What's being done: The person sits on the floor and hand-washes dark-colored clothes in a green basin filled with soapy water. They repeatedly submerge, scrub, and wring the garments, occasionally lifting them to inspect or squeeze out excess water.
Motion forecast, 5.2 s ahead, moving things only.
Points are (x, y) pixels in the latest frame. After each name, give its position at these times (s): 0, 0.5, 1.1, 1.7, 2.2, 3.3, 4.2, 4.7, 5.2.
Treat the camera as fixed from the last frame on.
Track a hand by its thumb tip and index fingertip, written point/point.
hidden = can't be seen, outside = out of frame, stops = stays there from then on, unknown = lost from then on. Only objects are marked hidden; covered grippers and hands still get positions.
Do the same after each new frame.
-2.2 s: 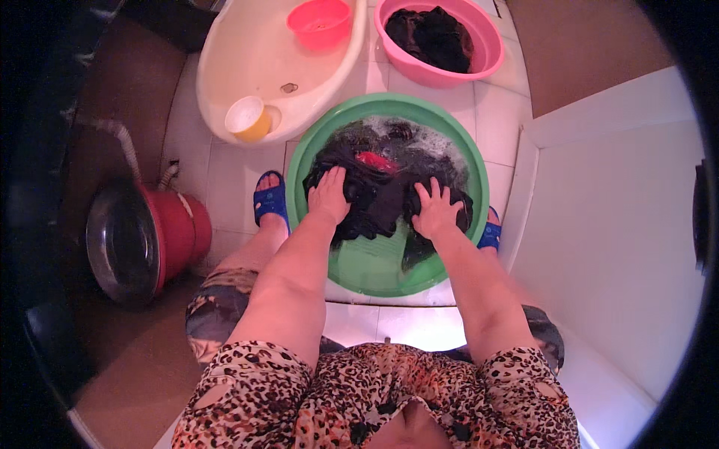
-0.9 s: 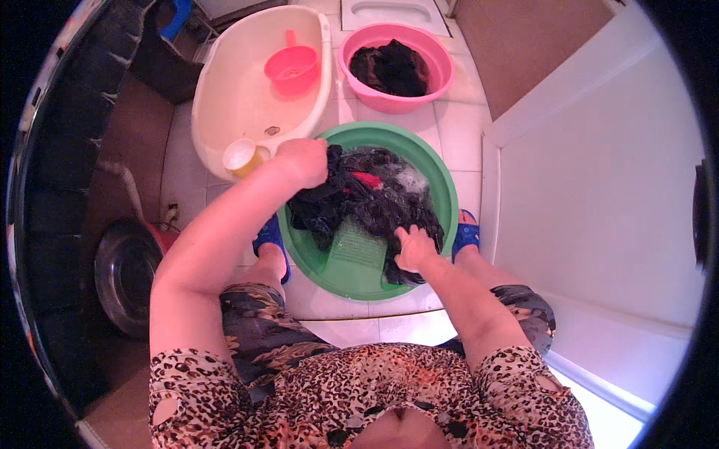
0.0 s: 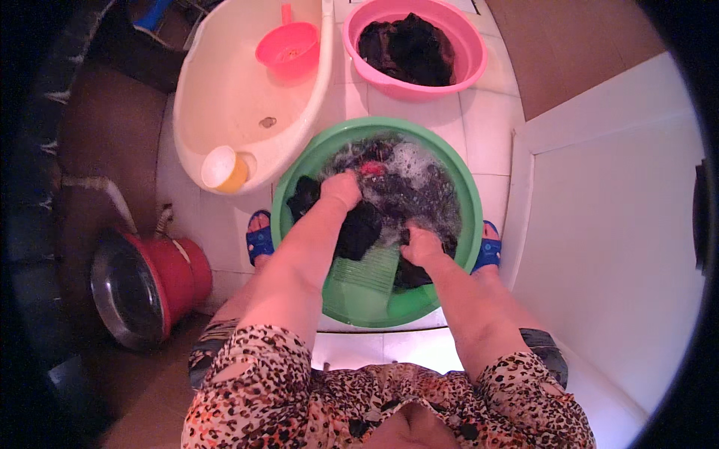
dark striped garment with maroon trim: (371, 153) (371, 153) (371, 153) (371, 153) (371, 153) (380, 181) (410, 232) (412, 222) (386, 228)
black garment: (348, 219) (353, 236) (362, 206) (350, 227) (348, 202) (323, 232) stops
left hand: (352, 186)/(349, 181) (347, 253)/(338, 223) (329, 184)/(319, 175) (319, 242)/(332, 220) (335, 200)/(334, 196) (364, 172)/(346, 145) (438, 249)/(431, 207) (362, 196)/(358, 175) (380, 186)/(378, 170)
right hand: (404, 247)/(409, 224) (394, 225)/(402, 208) (398, 234)/(407, 216) (405, 225)/(411, 214) (394, 224)/(402, 206) (401, 227)/(411, 203) (449, 190)/(443, 174) (499, 194)/(489, 175) (431, 197)/(431, 189)

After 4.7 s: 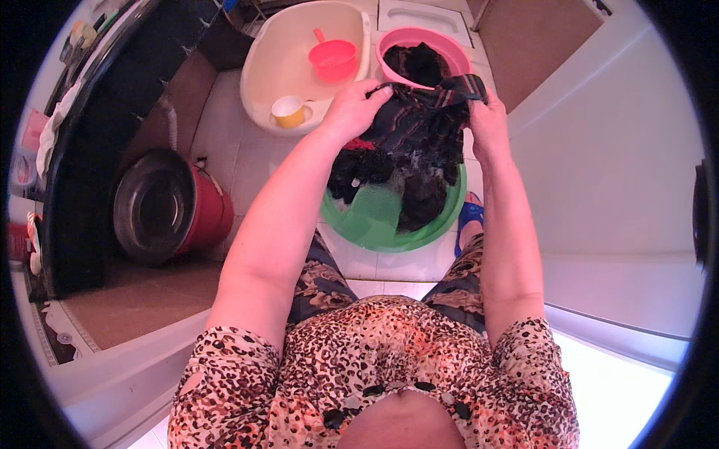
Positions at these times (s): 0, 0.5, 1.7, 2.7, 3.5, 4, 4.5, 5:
dark striped garment with maroon trim: (418, 121) (402, 143) (421, 119) (413, 159) (405, 157) (431, 144) (447, 152) (427, 131)
left hand: (389, 93)/(385, 94) (398, 78)/(396, 85) (410, 96)/(412, 84) (457, 135)/(450, 140) (425, 89)/(415, 105) (428, 161)/(435, 136) (415, 152)/(419, 154) (388, 81)/(406, 81)
right hand: (463, 92)/(456, 86) (431, 135)/(431, 135) (468, 92)/(457, 85) (444, 122)/(428, 124) (427, 112)/(409, 127) (453, 101)/(436, 105) (502, 106)/(471, 105) (487, 106)/(460, 104)

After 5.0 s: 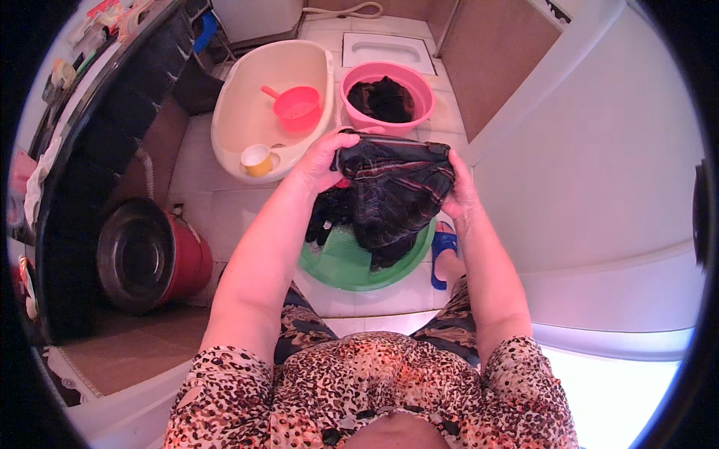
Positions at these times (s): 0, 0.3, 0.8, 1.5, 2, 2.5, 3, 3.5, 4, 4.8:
dark striped garment with maroon trim: (395, 185) (413, 192) (402, 217) (409, 190) (388, 185) (385, 211) (385, 221) (389, 210) (392, 192) (384, 179)
left hand: (358, 137)/(375, 134) (430, 171)/(417, 165) (410, 170)/(403, 175) (392, 207)/(394, 176) (361, 138)/(356, 133) (393, 166)/(389, 159) (400, 161)/(394, 171) (405, 166)/(392, 175) (385, 178)/(390, 168) (351, 139)/(354, 135)
right hand: (453, 149)/(426, 148) (425, 159)/(408, 158) (397, 167)/(384, 166) (457, 139)/(445, 146) (431, 147)/(409, 153) (398, 170)/(385, 170) (394, 167)/(382, 170) (417, 152)/(406, 164) (422, 179)/(406, 159) (431, 166)/(427, 173)

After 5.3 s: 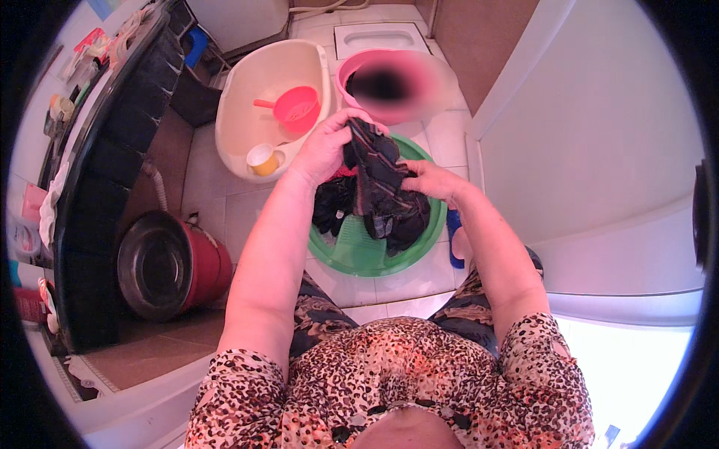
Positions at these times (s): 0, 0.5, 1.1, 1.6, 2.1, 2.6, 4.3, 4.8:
dark striped garment with maroon trim: (380, 174) (394, 149) (394, 165) (404, 156) (398, 182) (384, 162) (369, 177) (362, 150)
left hand: (359, 129)/(367, 121) (332, 121)/(343, 115) (341, 143)/(342, 135) (301, 113)/(311, 111) (317, 151)/(318, 126) (287, 118)/(285, 113) (301, 127)/(303, 119) (286, 90)/(320, 84)
right hand: (402, 183)/(390, 176) (481, 104)/(471, 101) (446, 117)/(417, 130) (498, 106)/(478, 111) (520, 112)/(515, 108) (466, 163)/(466, 144) (498, 114)/(486, 107) (460, 101)/(427, 93)

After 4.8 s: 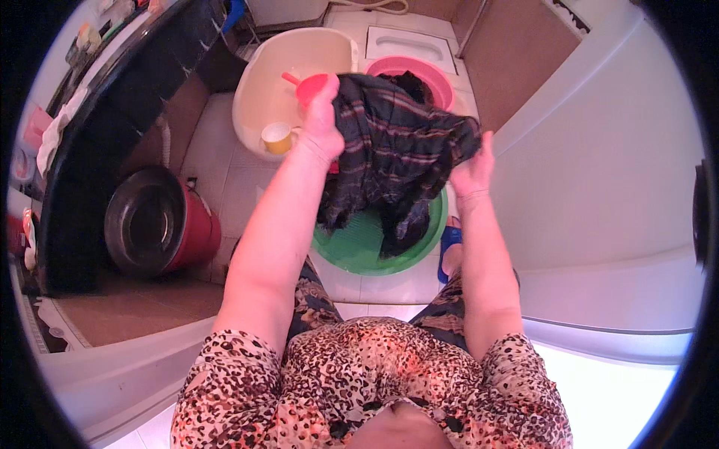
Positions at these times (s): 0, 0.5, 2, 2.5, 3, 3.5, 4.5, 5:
dark striped garment with maroon trim: (391, 152) (387, 188) (400, 160) (405, 177) (419, 144) (417, 160) (381, 232) (375, 244)
left hand: (336, 74)/(370, 79) (417, 129)/(403, 129) (331, 65)/(351, 80) (376, 160)/(368, 151) (363, 86)/(357, 73) (366, 130)/(363, 118) (366, 203)/(350, 211) (352, 212)/(336, 209)
right hand: (489, 130)/(462, 115) (417, 135)/(399, 134) (513, 123)/(504, 118) (488, 106)/(481, 100) (526, 101)/(522, 92) (515, 123)/(504, 117) (404, 237)/(408, 233) (406, 216)/(414, 211)

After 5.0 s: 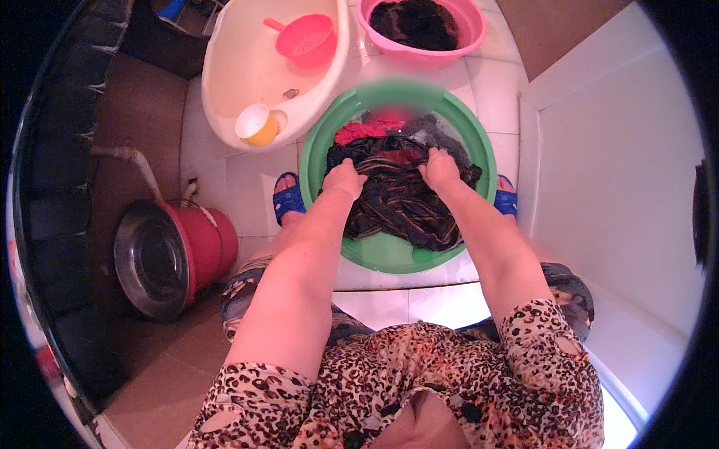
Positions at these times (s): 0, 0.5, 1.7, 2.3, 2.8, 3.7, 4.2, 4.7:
dark striped garment with maroon trim: (395, 200) (408, 180) (416, 168) (413, 168) (408, 170) (424, 160) (428, 163) (448, 149)
left hand: (364, 172)/(347, 170) (384, 192)/(383, 191) (410, 161)/(409, 167) (406, 153)/(409, 133) (385, 151)/(391, 134) (398, 161)/(412, 142) (393, 157)/(423, 144) (381, 162)/(395, 148)
right hand: (425, 164)/(433, 157) (427, 163)/(425, 148) (471, 127)/(474, 116) (444, 153)/(438, 155) (446, 158)/(438, 158) (468, 112)/(473, 113) (487, 124)/(482, 118) (516, 93)/(501, 92)

